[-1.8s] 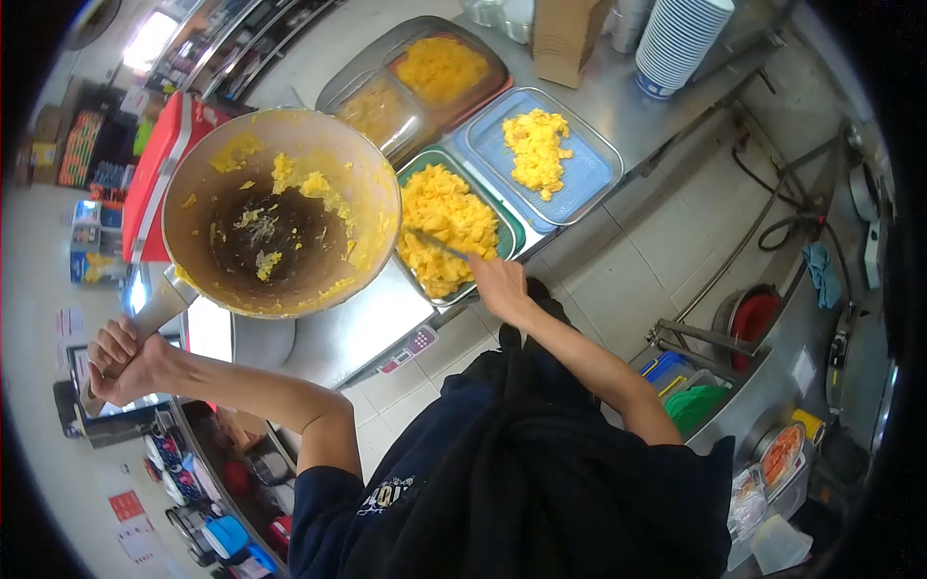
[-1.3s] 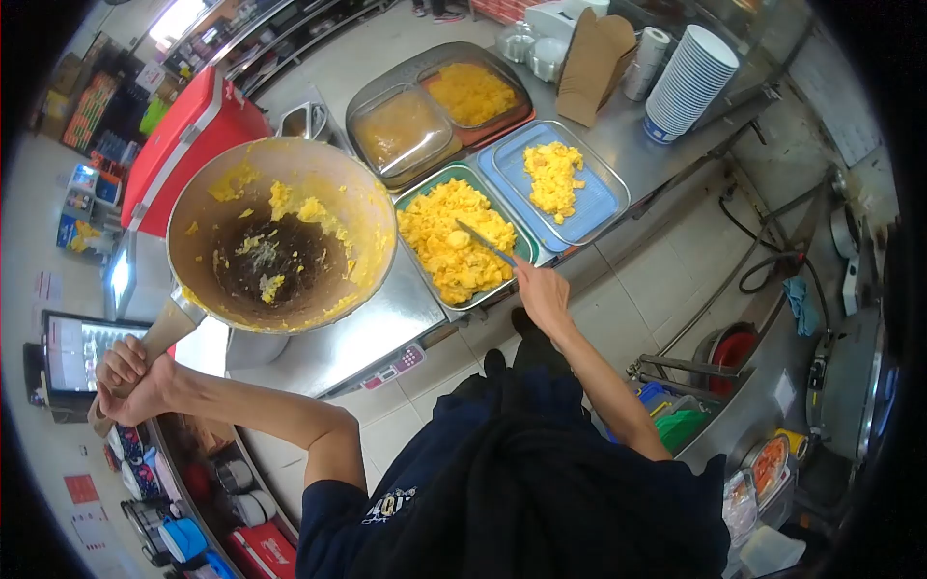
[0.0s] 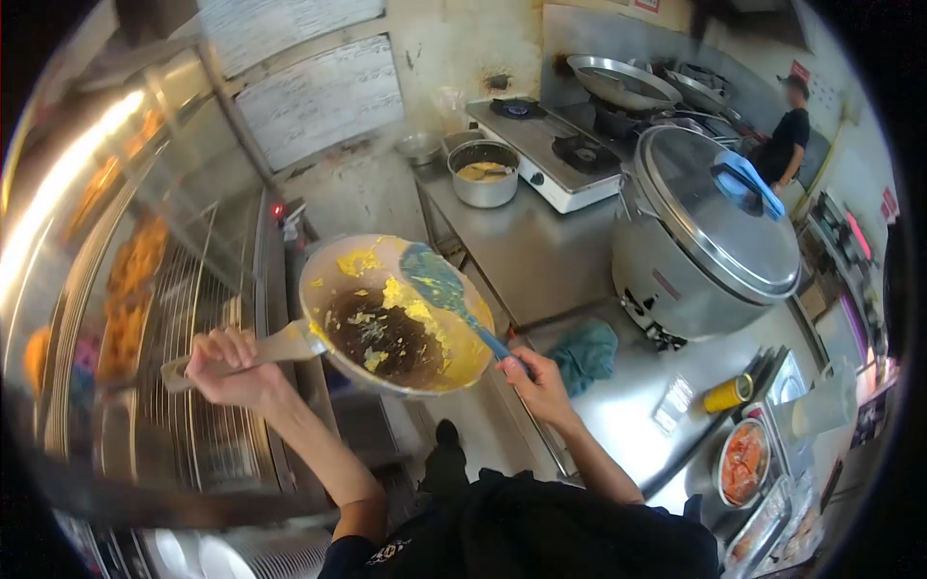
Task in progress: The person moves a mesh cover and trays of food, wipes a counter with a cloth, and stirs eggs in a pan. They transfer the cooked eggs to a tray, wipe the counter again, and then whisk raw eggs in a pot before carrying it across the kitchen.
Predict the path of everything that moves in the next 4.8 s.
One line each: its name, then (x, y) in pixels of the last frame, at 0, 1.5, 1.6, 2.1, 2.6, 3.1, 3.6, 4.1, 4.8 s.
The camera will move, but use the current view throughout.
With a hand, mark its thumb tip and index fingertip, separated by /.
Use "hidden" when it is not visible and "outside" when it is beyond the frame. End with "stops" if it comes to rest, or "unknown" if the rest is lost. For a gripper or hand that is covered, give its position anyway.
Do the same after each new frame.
beige frying pan: (391, 316) (478, 68) (483, 71) stops
blue-green spatula: (461, 305) (526, 85) (518, 93) (407, 138) (403, 147) stops
plastic jug holding a Sovia oil pouch: (455, 119) (455, 119) (455, 119) (455, 119) (403, 59) (426, 19) (462, 6) (473, 7) (450, 24)
left hand: (192, 349)/(214, 360) (394, 46)/(408, 48) (400, 50)/(409, 53) (388, 78)/(382, 72) (389, 96)/(390, 101) (399, 45)/(399, 47) (453, 34)/(450, 36) (450, 20)/(445, 21) (422, 35)/(423, 40)
right hand: (508, 363)/(505, 371) (515, 101)/(514, 110) (512, 109)/(509, 117) (419, 144)/(421, 139) (418, 117)/(427, 108) (412, 78)/(415, 77) (453, 55)/(452, 65) (452, 39)/(450, 51) (437, 64)/(443, 70)

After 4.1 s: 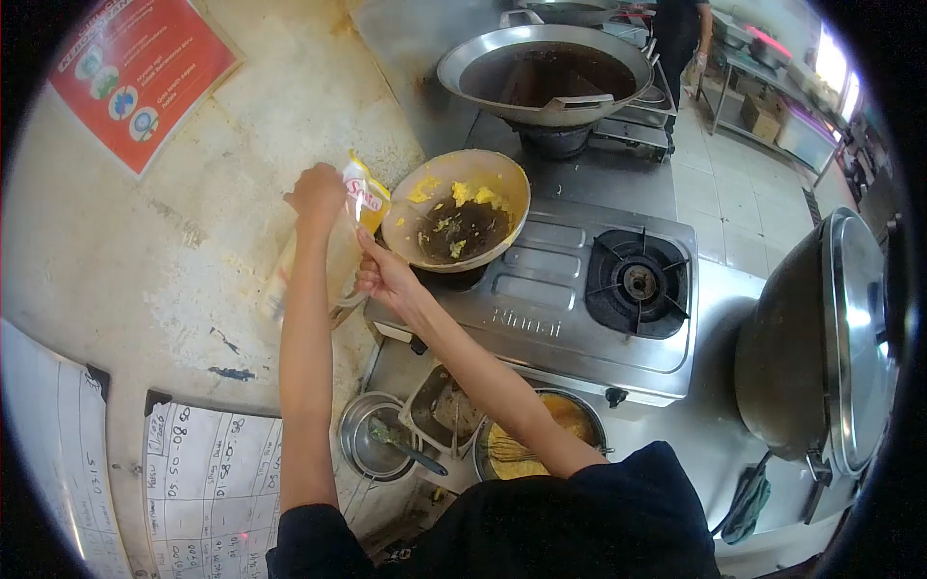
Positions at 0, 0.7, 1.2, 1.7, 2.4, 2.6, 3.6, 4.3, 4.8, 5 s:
plastic jug holding a Sovia oil pouch: (345, 224) (345, 276) (346, 363) (364, 343) (373, 347) stops
steel pot: (539, 437) (539, 437) (539, 437) (539, 437) (539, 437) (539, 437) (551, 441) (558, 445) (566, 448) (568, 450)
metal whisk: (521, 452) (521, 452) (521, 452) (521, 452) (536, 448) (543, 445) (527, 468) (542, 454) (568, 478) (572, 471)
left hand: (338, 175)/(332, 179) (300, 263)/(310, 263) (297, 282)/(306, 274) (370, 299)/(367, 287) (369, 289)/(365, 289) (448, 421)/(448, 426) (501, 479)/(501, 478) (506, 475)/(504, 477) stops
right hand: (364, 229)/(376, 255) (367, 307)/(386, 305) (376, 390)/(389, 374) (384, 367)/(404, 364) (551, 440)/(564, 420) (575, 461)/(573, 440) (549, 471)/(554, 469) (553, 458)/(558, 454) (584, 479)/(589, 474) (604, 479)/(609, 464)

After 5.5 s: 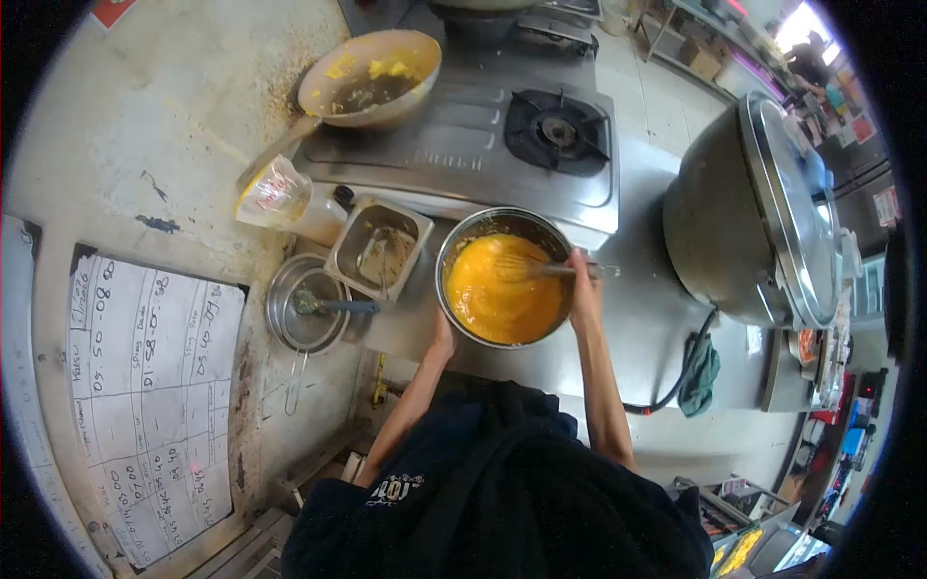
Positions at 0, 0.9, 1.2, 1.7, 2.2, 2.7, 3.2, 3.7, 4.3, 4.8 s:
steel pot: (507, 276) (446, 39) (432, 12) outside outside (421, 14) (451, 51) (623, 336) (637, 329) (637, 329)
metal whisk: (547, 269) outside outside outside outside outside (469, 41) (646, 327) stops
teal cloth: (698, 373) (698, 373) (698, 373) (698, 373) (698, 373) (698, 373) (698, 373) (698, 373) (738, 371) (476, 265)
left hand: (439, 289)/(456, 281) (373, 73)/(406, 76) (380, 63)/(412, 54) (367, 27)/(388, 3) (355, 26)/(366, 1) (333, 40)/(363, 23) (317, 50)/(366, 38) (582, 342)/(577, 320) (524, 336)/(513, 319) (380, 315)/(383, 304)
right hand: (578, 252)/(568, 259) outside outside (280, 9)/outside (253, 5)/outside outside (570, 28)/(557, 24) (714, 366)/(689, 336) (743, 386)/(746, 382) (429, 284)/(429, 260)

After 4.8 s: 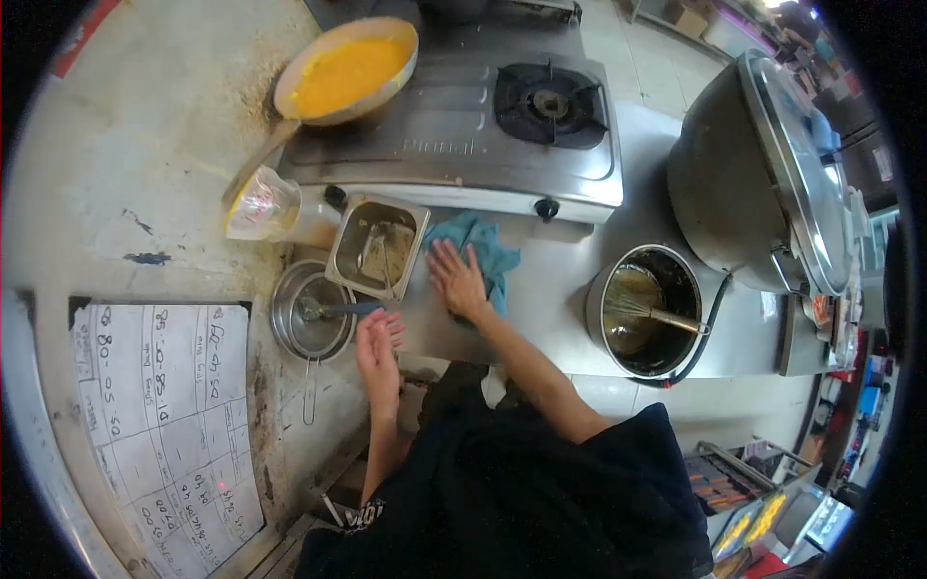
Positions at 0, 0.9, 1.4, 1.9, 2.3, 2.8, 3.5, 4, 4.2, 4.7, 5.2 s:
teal cloth: (477, 256) (462, 317) (410, 146) (310, 155) (430, 139) (361, 140) (448, 228) stops
square steel container with spoon: (377, 248) (377, 248) (377, 248) (377, 248) (377, 248) (377, 248) (377, 260) (459, 257) (487, 255) (509, 282) (549, 268)
small white digital timer: hidden hidden (356, 224) (356, 224) (356, 224) (356, 224) (356, 224) (356, 222) (369, 220) (351, 272) (446, 257)
left hand: (381, 325)/(383, 312) (337, 291)/(348, 281) (298, 389)/(315, 376) (298, 385)/(313, 373) (290, 379)/(307, 369) (289, 373)/(303, 359) (388, 367)/(399, 369) (370, 235)/(357, 223) (375, 232)/(355, 215) (335, 269)/(356, 252) (451, 264)/(445, 251)
right hand: (430, 281)/(427, 256) (466, 306)/(456, 295) (420, 184)/(394, 162) (313, 184)/(294, 172) (422, 177)/(412, 147) (351, 177)/(346, 167) (410, 207)/(422, 195) (496, 253)/(495, 252) (531, 259)/(528, 256) (549, 296)/(545, 292) (577, 302)/(576, 299)

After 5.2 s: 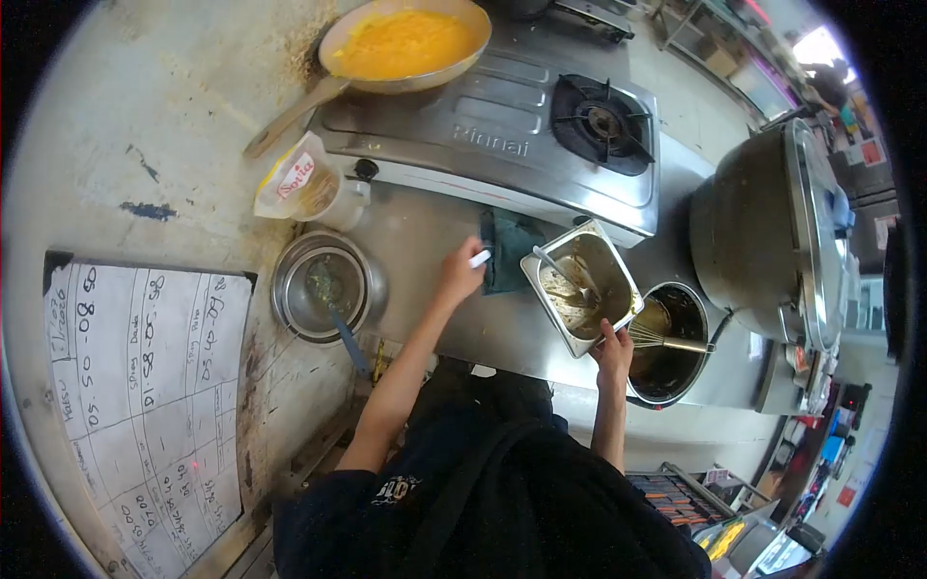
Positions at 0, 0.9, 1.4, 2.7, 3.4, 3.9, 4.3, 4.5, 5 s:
teal cloth: (508, 249) (522, 339) (547, 332) (600, 129) (528, 41) (529, 126) (616, 124) (523, 130) (530, 91)
square steel container with spoon: (582, 287) (560, 272) (412, 246) (421, 234) stops
small white digital timer: (479, 259) (407, 327) (364, 368) (361, 349) (371, 328) (371, 335) (354, 342) (360, 336) (363, 332)
left hand: (483, 267)/(481, 253) (515, 344)/(521, 328) (381, 359)/(386, 355) (354, 317)/(363, 314) (365, 296)/(370, 301) (368, 302)/(375, 304) (350, 307)/(360, 307) (354, 301)/(363, 301) (360, 303)/(367, 303)
right hand: (605, 323)/(602, 320) (594, 308)/(588, 305) (460, 264)/(472, 259) (594, 156)/(586, 135) (497, 43)/(499, 30) (516, 149)/(513, 144) (607, 155)/(604, 132) (484, 138)/(480, 119) (492, 80)/(490, 75)

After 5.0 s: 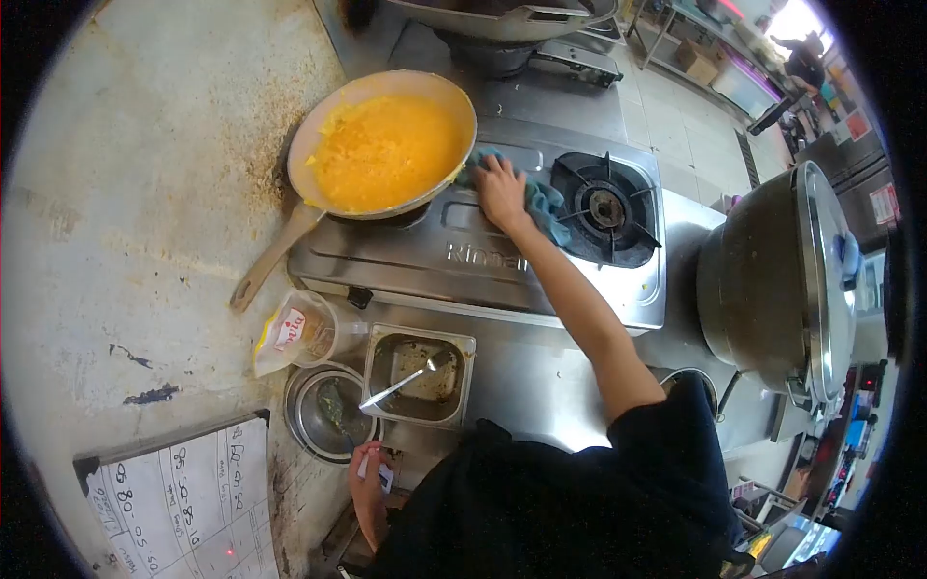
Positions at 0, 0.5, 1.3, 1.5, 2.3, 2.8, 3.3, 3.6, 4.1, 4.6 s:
steel pot: (691, 392) (691, 392) (691, 392) (691, 392) (691, 392) (691, 447) (608, 521) (513, 531) (479, 547) (474, 549)
metal whisk: (678, 422) (678, 422) (678, 422) (678, 422) (678, 422) (678, 422) (597, 509) (517, 529) (485, 532) (489, 530)
teal cloth: (524, 195) (665, 306) (577, 394) (584, 409) (562, 479) (705, 496) (697, 395) (662, 357) (661, 378) (607, 435)
small white digital timer: (382, 473) (397, 473) (433, 446) (435, 428) (486, 499) (626, 477) (527, 561) (466, 578) outside outside
left hand: (375, 450)/(382, 446) (395, 445)/(402, 441) (429, 422)/(426, 418) (431, 405)/(429, 405) (493, 477)/(489, 471) (645, 462)/(632, 458) (538, 545)/(532, 538) (467, 564)/(462, 554) (446, 568)/(443, 564) (446, 566)/(443, 564)
right hand: (481, 181)/(478, 174) (659, 309)/(660, 295) (568, 408)/(583, 388) (577, 419)/(596, 401) (549, 489)/(542, 481) (708, 492)/(712, 482) (687, 386)/(708, 377) (652, 342)/(648, 335) (662, 362)/(676, 351) (596, 421)/(599, 412)

